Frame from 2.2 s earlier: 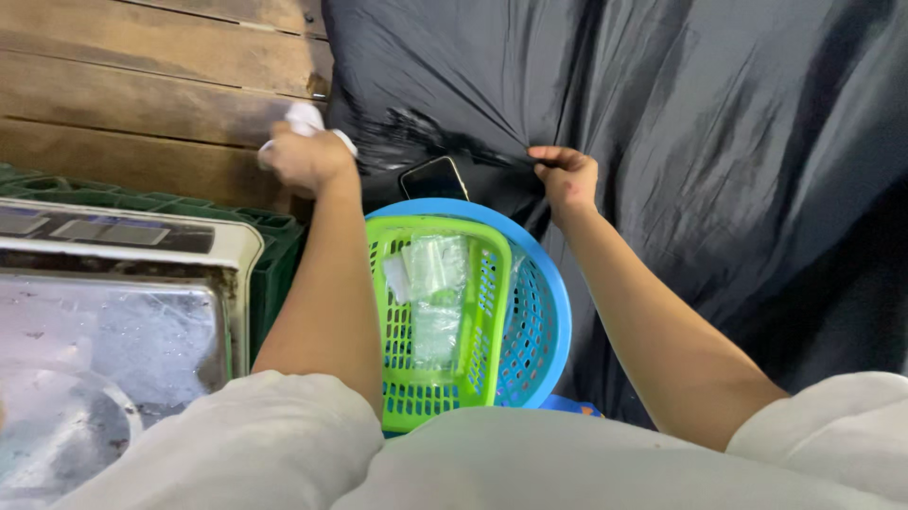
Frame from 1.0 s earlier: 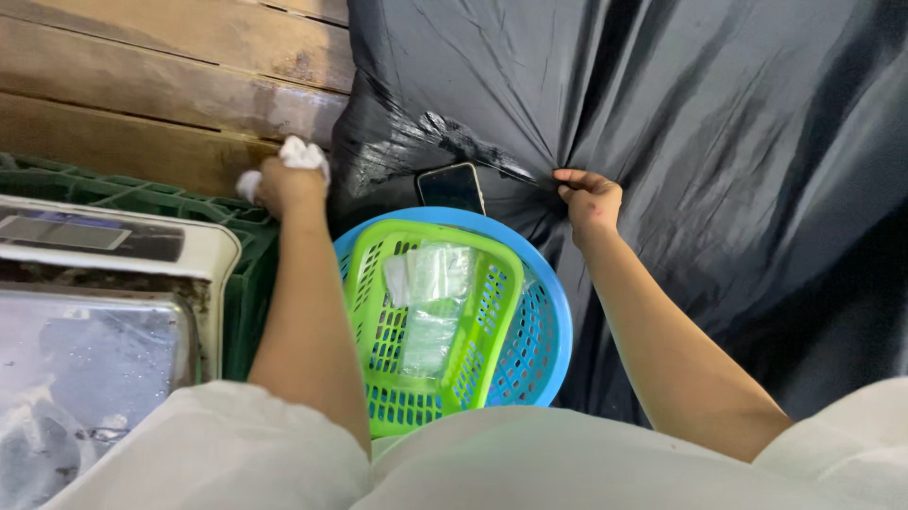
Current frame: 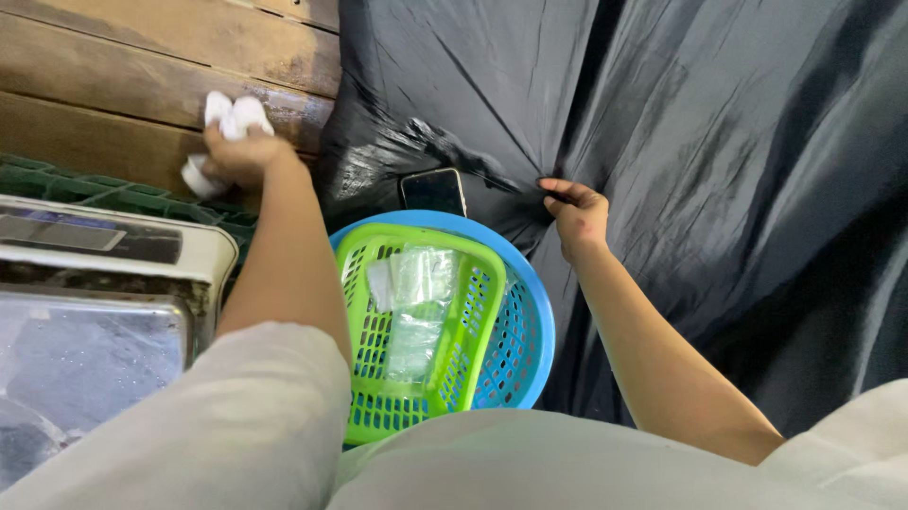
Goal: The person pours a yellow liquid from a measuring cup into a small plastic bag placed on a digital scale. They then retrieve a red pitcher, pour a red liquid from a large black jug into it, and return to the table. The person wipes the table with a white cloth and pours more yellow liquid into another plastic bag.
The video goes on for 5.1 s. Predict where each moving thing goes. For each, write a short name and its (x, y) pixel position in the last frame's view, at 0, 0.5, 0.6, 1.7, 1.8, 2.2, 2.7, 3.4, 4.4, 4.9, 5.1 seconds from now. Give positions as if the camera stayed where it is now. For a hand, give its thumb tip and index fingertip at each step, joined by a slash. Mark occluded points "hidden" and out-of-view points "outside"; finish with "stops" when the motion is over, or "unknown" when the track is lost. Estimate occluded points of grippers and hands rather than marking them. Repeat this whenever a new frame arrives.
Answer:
white cloth: (231, 123) (247, 108) (222, 98) (404, 121) (376, 123) (295, 28) (359, 127) (293, 40) (501, 357) outside outside
left hand: (272, 135)/(241, 121) (281, 111)/(242, 101) (267, 100)/(223, 98) (415, 140)/(414, 118) (391, 149)/(376, 122) (317, 54)/(278, 36) (379, 154)/(371, 129) (328, 86)/(313, 53) (478, 298)/(510, 350) outside outside
right hand: (547, 203)/(543, 184) (542, 197)/(540, 178) (541, 196)/(538, 177) (562, 175)/(554, 176) (564, 174)/(557, 176) (558, 162)/(554, 166) (568, 161)/(560, 162) (556, 160)/(547, 161) (625, 403)/(558, 289) outside outside

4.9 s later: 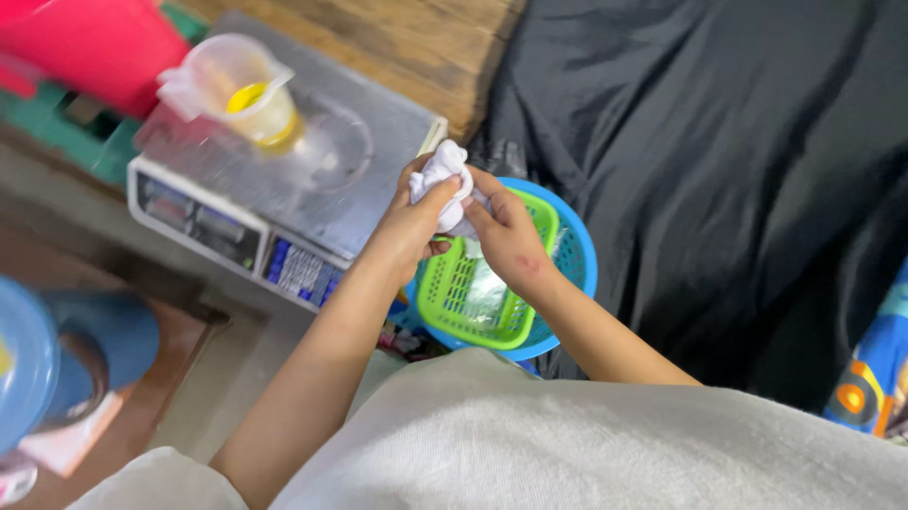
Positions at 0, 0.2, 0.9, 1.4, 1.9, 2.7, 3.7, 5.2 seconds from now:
white cloth: (444, 184) (336, 215) outside outside outside hidden hidden hidden
clear measuring cup: (241, 93) (241, 93) (241, 93) (241, 93) (241, 93) (241, 93) (225, 68) (247, 89)
red pitcher: (88, 42) (88, 42) (88, 42) (88, 42) (88, 42) (88, 42) (88, 42) (23, 8)
left hand: (454, 181)/(437, 160) (344, 213)/(344, 187) outside outside outside (59, 174)/(73, 160) (238, 155)/(240, 98) outside
right hand: (457, 199)/(450, 167) (361, 218)/(348, 204) outside outside outside (175, 220)/(188, 203) (218, 96)/(249, 55) (249, 194)/(262, 177)

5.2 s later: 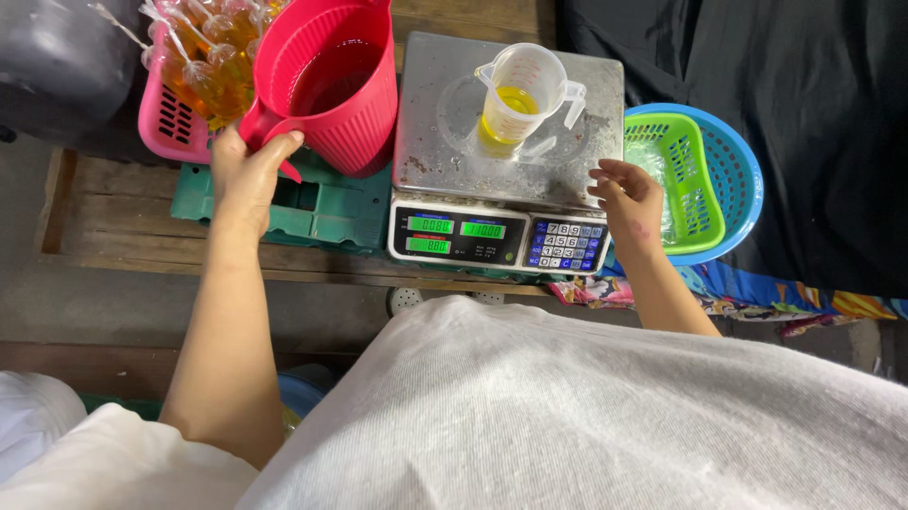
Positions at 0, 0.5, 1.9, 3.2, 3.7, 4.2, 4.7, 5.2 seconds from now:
red pitcher: (332, 85) (332, 85) (392, 123) (423, 71) (298, 36) (301, 83) (306, 57) (309, 77)
left hand: (297, 136)/(284, 117) (324, 130)/(304, 107) (390, 134)/(363, 81) (425, 64)/(393, 3) (291, 47)/(243, 29) (286, 93)/(252, 88) (296, 101)/(279, 103) (293, 135)/(228, 125)
right hand: (603, 181)/(599, 163) (597, 187)/(592, 170) (597, 111)/(610, 78) (600, 117)/(613, 86) (597, 146)/(594, 131) (522, 204)/(515, 196) (509, 193)/(502, 184) (550, 171)/(546, 162)

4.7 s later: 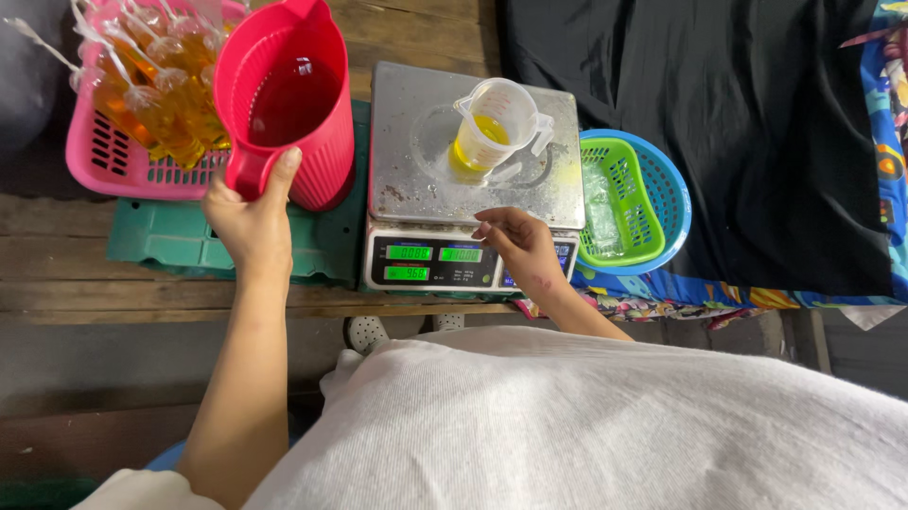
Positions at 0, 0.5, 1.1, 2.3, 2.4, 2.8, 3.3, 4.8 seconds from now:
red pitcher: (289, 106) (271, 114) stops
small clear plastic bag: hidden hidden hidden (618, 231) (623, 226) (623, 228) (635, 233) (688, 110)
pack of clear plastic bags: (603, 224) (603, 224) (603, 224) (636, 204) (637, 203) (640, 209) (622, 222) (647, 216)
left hand: (294, 154)/(276, 155) (294, 185)/(233, 179) (609, 252)/(605, 238) (620, 240)/(611, 230) (613, 236)/(595, 225) (616, 230)/(609, 239) (667, 220)/(667, 228) (649, 86)/(657, 59)
right hand: (487, 229)/(479, 220) (522, 208)/(517, 200) (597, 243)/(598, 235) (634, 222)/(635, 213) (636, 220)/(636, 212) (634, 219)/(639, 211) (621, 224)/(627, 223) (751, 162)/(747, 174)

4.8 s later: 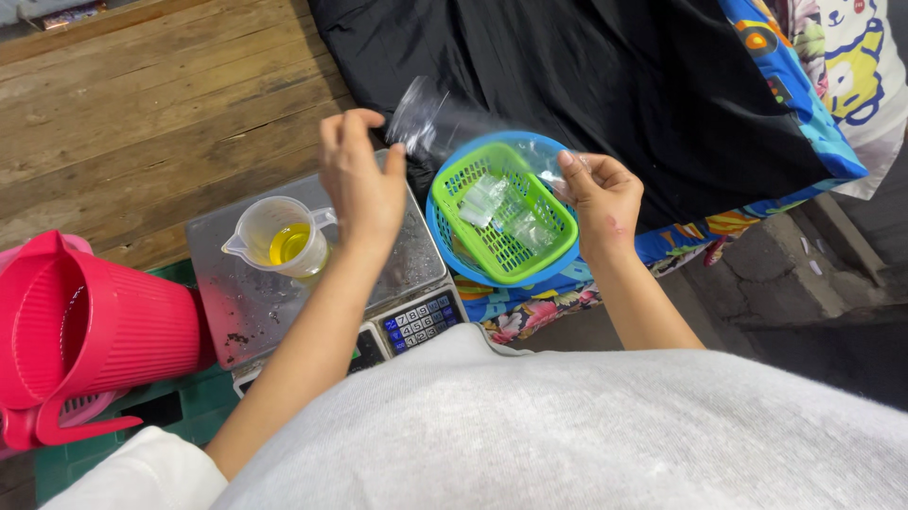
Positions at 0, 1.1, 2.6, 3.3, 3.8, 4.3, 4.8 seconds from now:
small clear plastic bag: (475, 135) (443, 128) (382, 132) (372, 141) (378, 125) (367, 131) (364, 126)
left hand: (404, 149)/(386, 129) (449, 159)/(452, 160) (354, 119)/(354, 104) (364, 122)/(328, 61) (365, 124)/(327, 66) (344, 123)/(309, 77) (334, 121)/(300, 80)
right hand: (562, 157)/(568, 168) (481, 155)/(480, 167) (392, 135)/(395, 118) (414, 133)/(407, 123) (388, 135)/(385, 109) (399, 117)/(401, 116) (383, 120)/(388, 108)

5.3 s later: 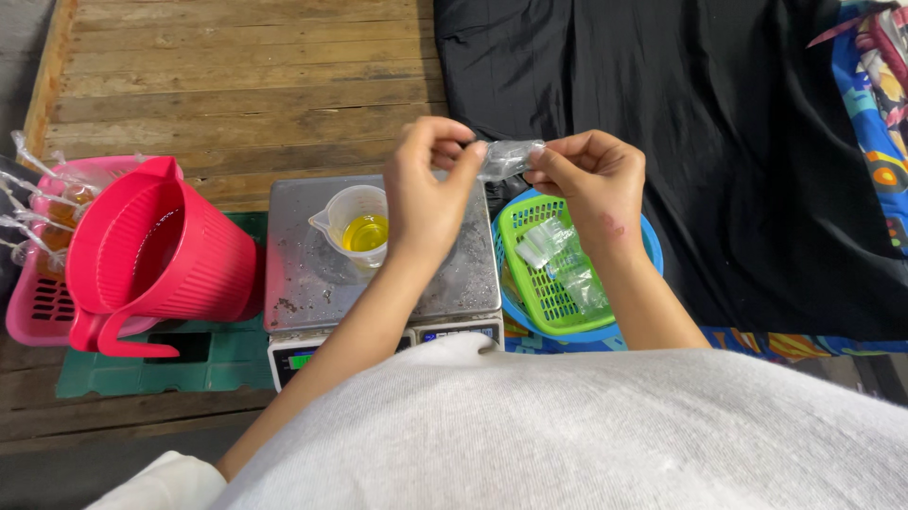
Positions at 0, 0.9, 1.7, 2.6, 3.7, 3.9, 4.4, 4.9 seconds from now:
clear measuring cup: (359, 224) (359, 224) (359, 224) (359, 224) (349, 253) (341, 262) (315, 260) (303, 259)
small clear plastic bag: (505, 159) (522, 175) (508, 185) (498, 203) (451, 239) (444, 240) (415, 230) (415, 229)
left hand: (488, 152)/(469, 135) (500, 193)/(510, 182) (498, 221)/(498, 221) (480, 237)/(495, 226) (380, 279)/(373, 276) (336, 273)/(330, 270) (301, 237)/(299, 228) (306, 228)/(305, 221)
right hand: (540, 150)/(543, 150) (532, 174)/(538, 166) (521, 193)/(511, 180) (513, 212)/(497, 198) (470, 229)/(456, 207) (451, 230)/(439, 207) (430, 235)/(420, 209) (427, 227)/(421, 204)

